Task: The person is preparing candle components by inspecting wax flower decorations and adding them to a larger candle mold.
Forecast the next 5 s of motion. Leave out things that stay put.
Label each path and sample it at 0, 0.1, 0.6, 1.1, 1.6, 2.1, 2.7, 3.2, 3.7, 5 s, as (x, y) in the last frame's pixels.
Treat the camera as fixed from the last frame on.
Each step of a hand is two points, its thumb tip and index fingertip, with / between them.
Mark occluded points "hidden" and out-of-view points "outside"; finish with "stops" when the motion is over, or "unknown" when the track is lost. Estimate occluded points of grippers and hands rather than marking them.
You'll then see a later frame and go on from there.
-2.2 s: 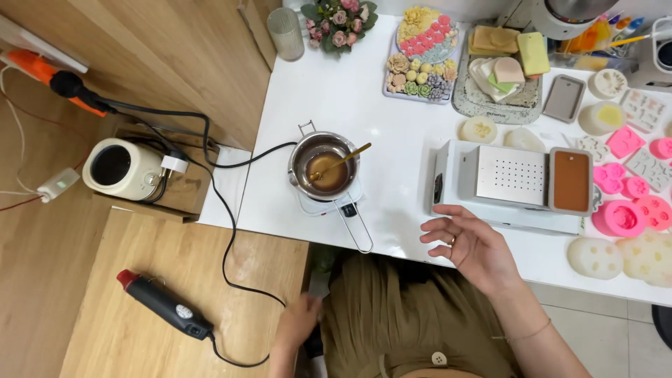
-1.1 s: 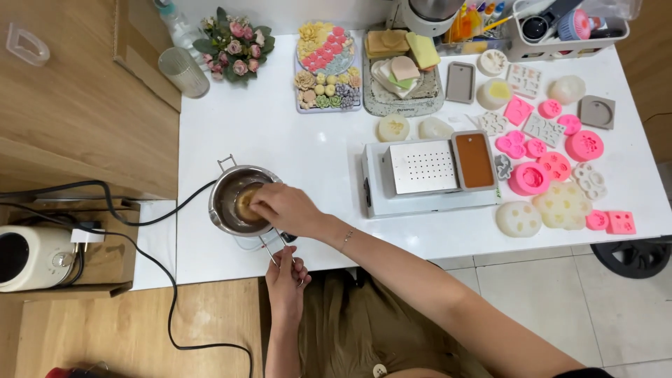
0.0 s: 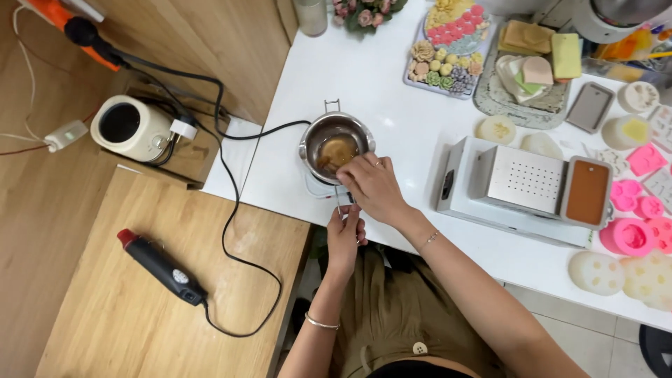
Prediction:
gold stirring spoon: (336, 163) (345, 156) (344, 155) (342, 140) (354, 148) (354, 148) (354, 148) (354, 148) (354, 148) (344, 143)
left hand: (353, 207)/(358, 211) (354, 207)/(359, 212) (343, 203)/(347, 208) (329, 202)/(330, 205) stops
right hand: (341, 179)/(345, 179) (345, 171)/(348, 171) (351, 158)/(354, 164) (348, 162)/(351, 164) (355, 195)/(363, 196) (363, 188)/(351, 201) (364, 188)/(353, 201) (365, 187)/(349, 200) (366, 189)/(347, 200) (370, 124)/(382, 120)

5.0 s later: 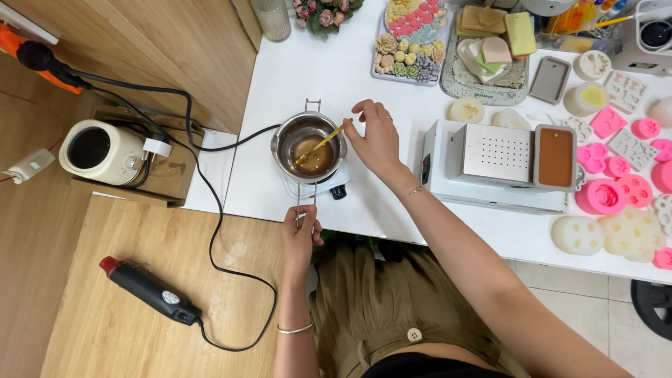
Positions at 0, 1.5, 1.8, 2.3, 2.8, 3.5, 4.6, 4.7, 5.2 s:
gold stirring spoon: (321, 144) (314, 152) (305, 156) (306, 154) (306, 157) (312, 156) (299, 158) (306, 156) (313, 159)
right hand: (345, 123)/(355, 117) (323, 170)/(323, 166) (316, 174)/(314, 169) (301, 176)/(302, 171) (306, 168)/(310, 167) (315, 176)/(313, 175) (311, 180)/(306, 176) (319, 176)/(312, 170) (322, 190)/(318, 178)

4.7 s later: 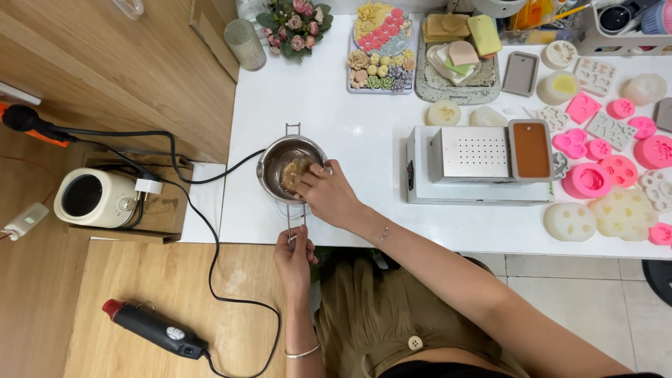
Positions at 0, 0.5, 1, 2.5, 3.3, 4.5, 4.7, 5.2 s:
gold stirring spoon: (294, 176) (302, 179) (304, 190) (316, 189) stops
lavender tray of colorful wax flowers: (381, 49) (381, 49) (381, 49) (381, 49) (381, 49) (396, 57) (397, 57) (394, 64)
left hand: (302, 227)/(307, 233) (301, 228)/(304, 231) (305, 211)/(297, 213) (397, 78)/(362, 66) (386, 50)/(385, 48) (422, 105)/(371, 76) (423, 103)/(371, 74) (418, 110)/(370, 82)
right hand: (307, 197)/(300, 192) (312, 210)/(306, 199) (378, 233)/(384, 232) (403, 257)/(412, 258) (401, 248)/(414, 257) (400, 260)/(408, 259) stops

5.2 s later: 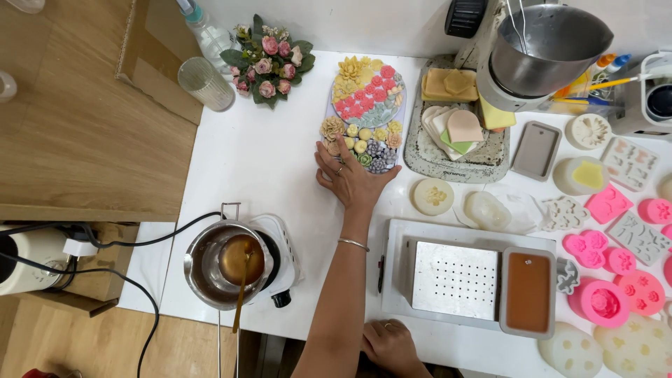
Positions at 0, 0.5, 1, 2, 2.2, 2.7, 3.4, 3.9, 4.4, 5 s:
gold stirring spoon: (242, 288) (242, 288) (242, 288) (228, 278) (243, 283) stops
large beige wax flower: (332, 128) (332, 128) (332, 128) (332, 128) (332, 128) (342, 124) (334, 125) (333, 111) (394, 212) (402, 295)
left hand: (396, 167)/(336, 135) (382, 222)/(336, 186) (256, 344)/(236, 319) (223, 312)/(183, 294) (300, 232)/(283, 218) (345, 139)/(328, 112) (343, 127)/(329, 116) (334, 114)/(320, 107) (387, 225)/(375, 184) (364, 309)/(377, 257)
right hand: (361, 334)/(369, 333) (360, 317)/(371, 325) (289, 303)/(293, 259) (288, 285)/(293, 281) (328, 279)/(339, 285) (337, 305)/(342, 301) (331, 308)/(335, 299) (336, 301)/(339, 300) (462, 239)/(446, 206) (450, 288)/(438, 257)

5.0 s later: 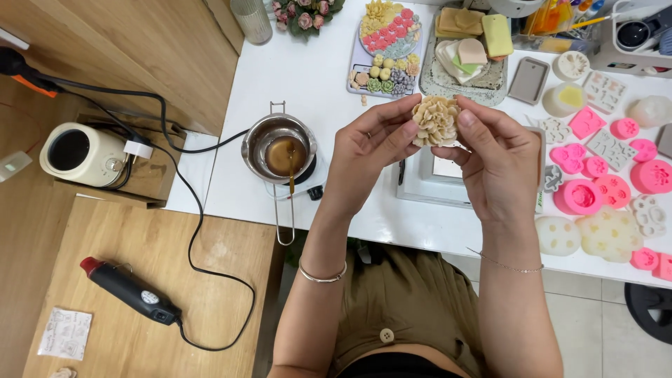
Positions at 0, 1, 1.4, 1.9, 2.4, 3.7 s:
large beige wax flower: (435, 121) (431, 127) (434, 126) (432, 131) (431, 132) (411, 136)
left hand: (409, 125)/(417, 97) (415, 143)/(413, 99) (421, 153)/(415, 99) (428, 162)/(419, 111) (427, 160)/(418, 107) (393, 166)/(382, 130)
right hand: (469, 116)/(460, 100) (442, 153)/(458, 115) (438, 156)/(460, 107) (440, 153)/(456, 109) (443, 159)/(456, 112) (419, 145)/(424, 134)

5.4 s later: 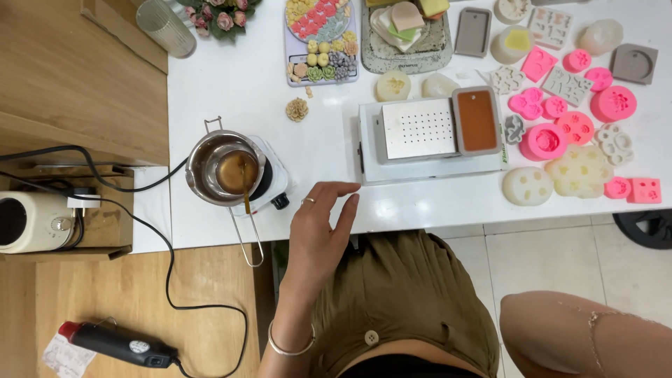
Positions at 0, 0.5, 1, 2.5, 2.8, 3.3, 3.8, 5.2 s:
gold stirring spoon: (245, 188) (245, 188) (245, 188) (245, 188) (245, 188) (245, 188) (245, 188) (265, 168)
round translucent silicone flower mold: (393, 86) (393, 86) (374, 97) (368, 196) (359, 191) (320, 180) (287, 196) (287, 196)
left hand: (353, 198)/(354, 188) (365, 84)/(355, 80) (365, 97)/(359, 96) (348, 196)/(336, 173) (355, 204)/(334, 179) (276, 267)/(281, 271) (258, 238)/(252, 230) (260, 230)/(265, 233)

